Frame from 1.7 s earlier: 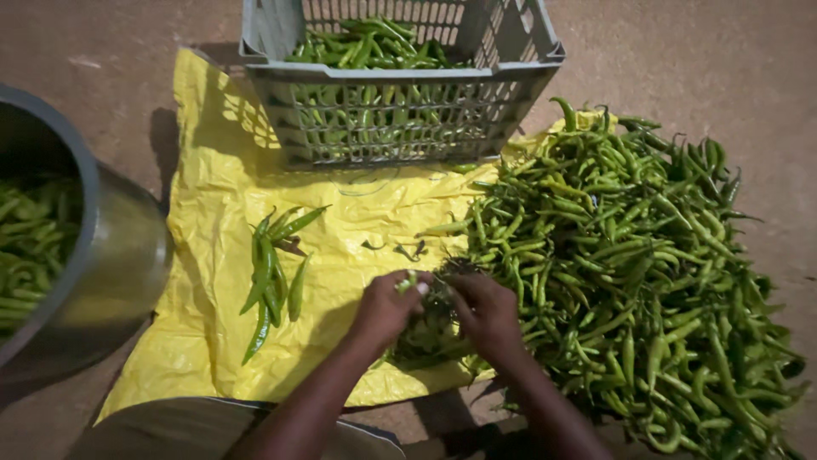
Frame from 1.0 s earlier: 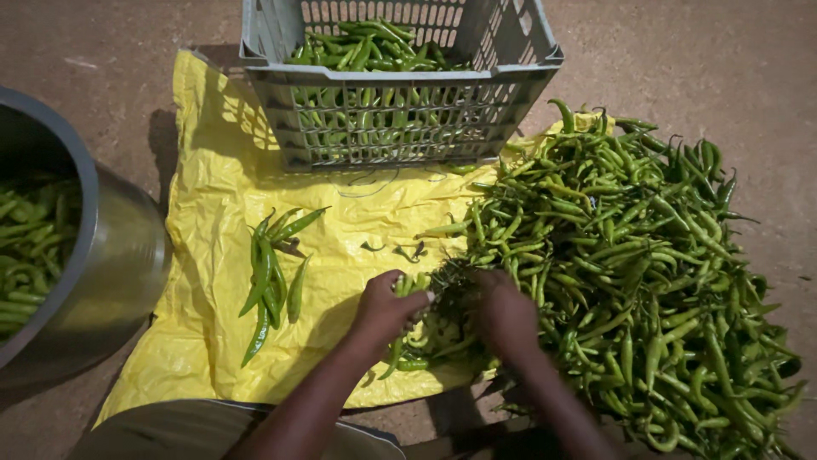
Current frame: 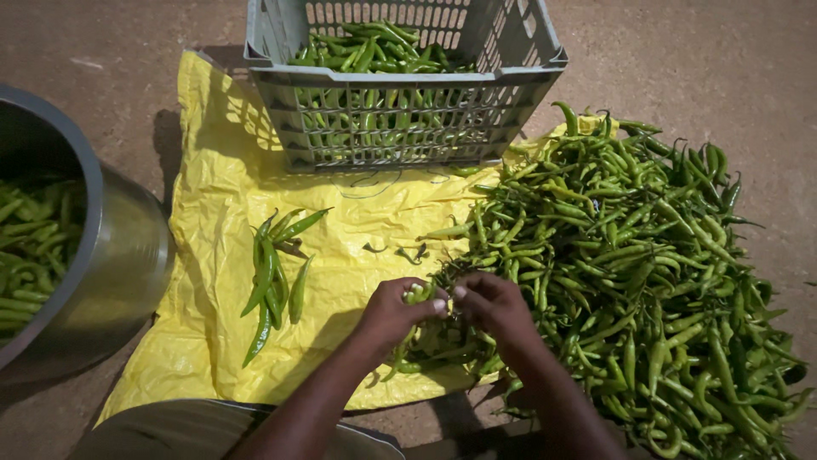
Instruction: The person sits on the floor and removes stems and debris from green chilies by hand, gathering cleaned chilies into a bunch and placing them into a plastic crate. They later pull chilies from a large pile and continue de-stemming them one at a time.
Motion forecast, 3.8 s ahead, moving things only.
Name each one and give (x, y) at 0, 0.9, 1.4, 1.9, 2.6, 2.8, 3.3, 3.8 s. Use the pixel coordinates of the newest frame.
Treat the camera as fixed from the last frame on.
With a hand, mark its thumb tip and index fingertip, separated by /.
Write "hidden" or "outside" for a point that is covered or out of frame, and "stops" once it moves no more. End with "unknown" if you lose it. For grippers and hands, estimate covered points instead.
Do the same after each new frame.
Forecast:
bunch of green chilies: (416, 300) (416, 295) (412, 303) (422, 302) (423, 295) (424, 290) (432, 308) (418, 295)
left hand: (441, 307)/(443, 300) (443, 296)/(437, 291) (422, 276)/(429, 280) (441, 298)/(432, 289) (444, 301)/(438, 288) (440, 295)/(437, 268) (446, 314)/(444, 302) (441, 304)/(422, 280)
right hand: (457, 291)/(453, 290) (460, 297)/(459, 312) (479, 289)/(473, 264) (468, 286)/(466, 279) (484, 289)/(487, 279) (473, 307)/(476, 305) (467, 293)/(471, 291) (465, 322)/(464, 318)

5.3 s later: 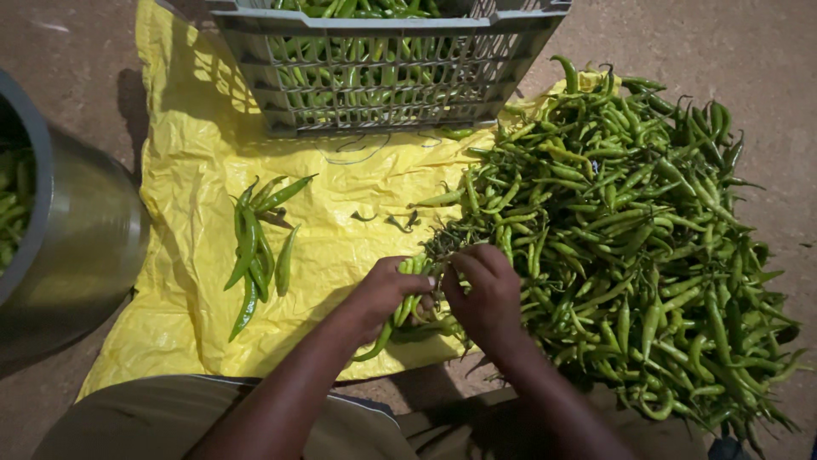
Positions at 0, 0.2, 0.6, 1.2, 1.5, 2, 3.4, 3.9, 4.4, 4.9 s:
bunch of green chilies: (410, 284) (412, 284) (414, 268) (423, 272) (420, 266) (431, 284) (420, 267) (427, 268) (393, 248) (420, 275)
left hand: (431, 281)/(434, 279) (435, 284)/(436, 280) (436, 283)/(431, 264) (437, 291)/(423, 263) (436, 287)/(422, 254) (432, 300)/(439, 264) (423, 278)/(416, 251) (417, 280)/(415, 246) (419, 255)/(409, 251) (437, 295)/(431, 277)
right hand: (449, 269)/(452, 261) (464, 259)/(471, 253) (452, 302)/(449, 287) (458, 266)/(461, 266) (471, 291)/(471, 273) (458, 294)/(461, 287) (449, 266)/(442, 271) (462, 266)/(460, 262) (404, 333)/(407, 327) (449, 268)/(453, 275)

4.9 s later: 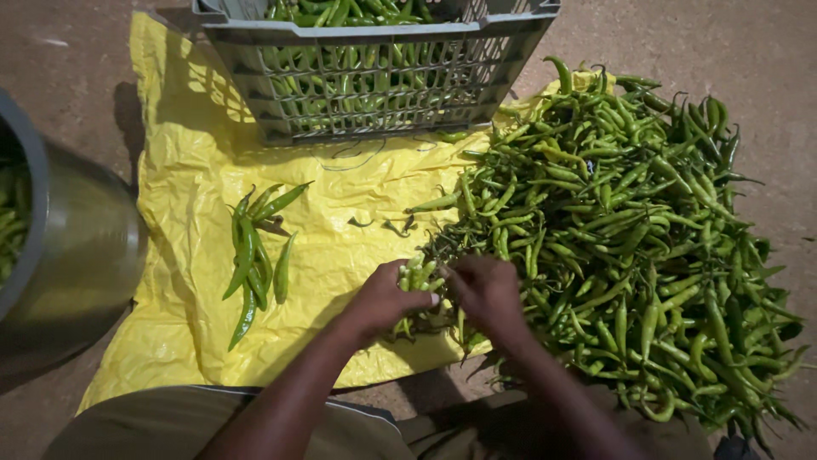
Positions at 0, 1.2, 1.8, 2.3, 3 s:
bunch of green chilies: (417, 280) (385, 247) (422, 276) (413, 269) (400, 262)
single green chili: hidden (445, 248) (434, 275) hidden hidden
left hand: (435, 300)/(429, 281) (411, 255)/(409, 237) (428, 296)/(415, 268) (432, 292)/(409, 257) (422, 275)/(410, 260)
right hand: (446, 272)/(451, 279) (457, 261)/(451, 250) (447, 279)/(445, 277) (463, 259)/(459, 251) (432, 274)/(434, 276)

